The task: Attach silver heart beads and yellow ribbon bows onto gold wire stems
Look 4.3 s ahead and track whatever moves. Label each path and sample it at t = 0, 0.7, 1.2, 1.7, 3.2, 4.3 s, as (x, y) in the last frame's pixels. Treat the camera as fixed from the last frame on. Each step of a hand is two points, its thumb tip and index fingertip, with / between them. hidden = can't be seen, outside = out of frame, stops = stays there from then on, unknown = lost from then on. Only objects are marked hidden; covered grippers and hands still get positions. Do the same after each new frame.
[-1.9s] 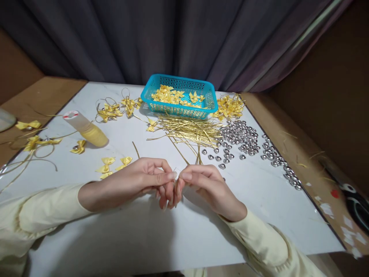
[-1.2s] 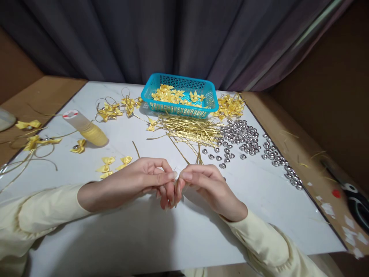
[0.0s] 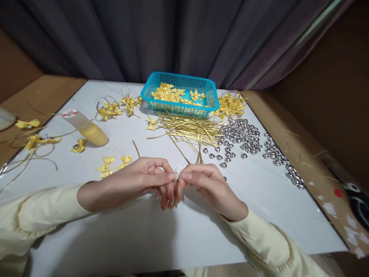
thin gold wire strand: (177, 175) (177, 174) (177, 174) (177, 174) (190, 173) (190, 178)
left hand: (184, 173)/(171, 187) (182, 175)/(170, 188) (181, 175)/(169, 188) (183, 173)/(171, 188) (195, 186)/(183, 191) (187, 197)/(179, 204)
right hand: (180, 173)/(178, 190) (180, 173)/(179, 190) (180, 174)/(180, 192) (180, 175)/(179, 191) (191, 155)/(188, 158) (186, 152)/(199, 173)

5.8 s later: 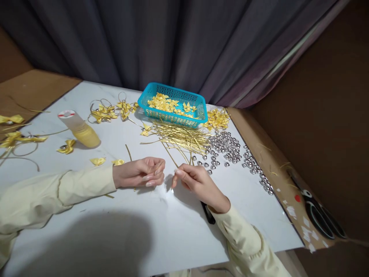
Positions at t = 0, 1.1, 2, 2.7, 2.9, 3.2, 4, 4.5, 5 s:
thin gold wire strand: (165, 174) (160, 168) (161, 168) (160, 169) (160, 169) (160, 169) (160, 169) (160, 169) (172, 178)
left hand: (164, 175)/(154, 174) (165, 176)/(153, 175) (163, 178)/(154, 175) (162, 176)/(152, 173) (161, 178)/(152, 173) (161, 176)/(153, 172) (162, 174)/(152, 173) (163, 176)/(153, 174) (173, 186)/(163, 190)
right hand: (174, 169)/(174, 185) (176, 159)/(187, 180) (174, 169)/(179, 171) (165, 177)/(173, 185) (168, 173)/(174, 184) (159, 189)/(175, 184) (174, 168)/(168, 177) (179, 165)/(183, 184) (177, 165)/(173, 176)

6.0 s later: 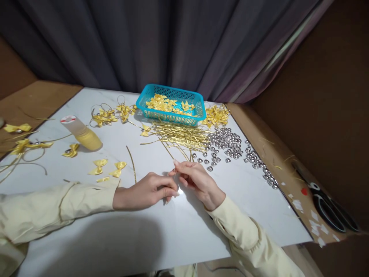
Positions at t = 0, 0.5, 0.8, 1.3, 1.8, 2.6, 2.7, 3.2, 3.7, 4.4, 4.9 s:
thin gold wire strand: (176, 180) (177, 168) (174, 165) (179, 165) (180, 171) (178, 175) (177, 174) (175, 175) stops
left hand: (177, 192)/(173, 200) (167, 171)/(165, 176) (173, 165)/(168, 170) (180, 171)/(174, 176) (180, 175)/(174, 182) (178, 186)/(169, 187) (177, 185)/(169, 186) (176, 184)/(165, 184) stops
right hand: (171, 160)/(174, 172) (187, 154)/(192, 168) (180, 164)/(183, 169) (180, 160)/(190, 156) (181, 161)/(196, 157) (178, 163)/(194, 162) (178, 164)/(194, 163) (175, 167)/(192, 165) (174, 167)/(190, 166) stops

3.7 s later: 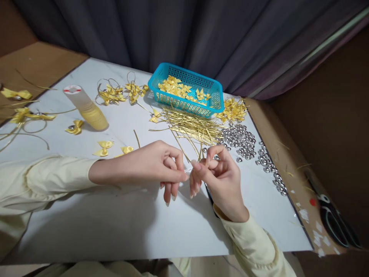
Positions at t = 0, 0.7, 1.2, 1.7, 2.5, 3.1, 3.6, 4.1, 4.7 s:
left hand: (190, 180)/(178, 180) (190, 181)/(178, 181) (190, 183)/(178, 181) (186, 184)/(178, 180) (181, 184)/(177, 181) (183, 183)/(177, 180) (181, 184)/(178, 180) stops
right hand: (193, 162)/(209, 163) (191, 162)/(208, 164) (190, 163)/(208, 164) (185, 167)/(206, 165) (184, 167)/(202, 166) (190, 161)/(206, 163) (188, 161)/(205, 163) (187, 163)/(205, 163) (186, 164)/(204, 164)

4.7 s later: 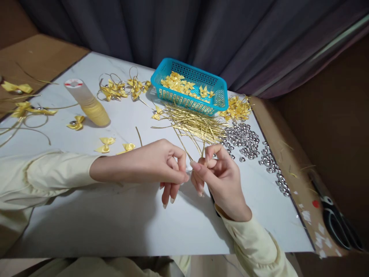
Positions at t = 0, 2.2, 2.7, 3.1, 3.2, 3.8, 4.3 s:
thin gold wire strand: (190, 171) hidden hidden (220, 140) (215, 140) (231, 138) (240, 148)
right hand: (190, 163)/(208, 162) (357, 178)/(337, 182) (356, 148)/(358, 161) (235, 131)/(235, 145) (231, 131)/(232, 144) (234, 136)/(232, 146) (245, 151)/(246, 155)

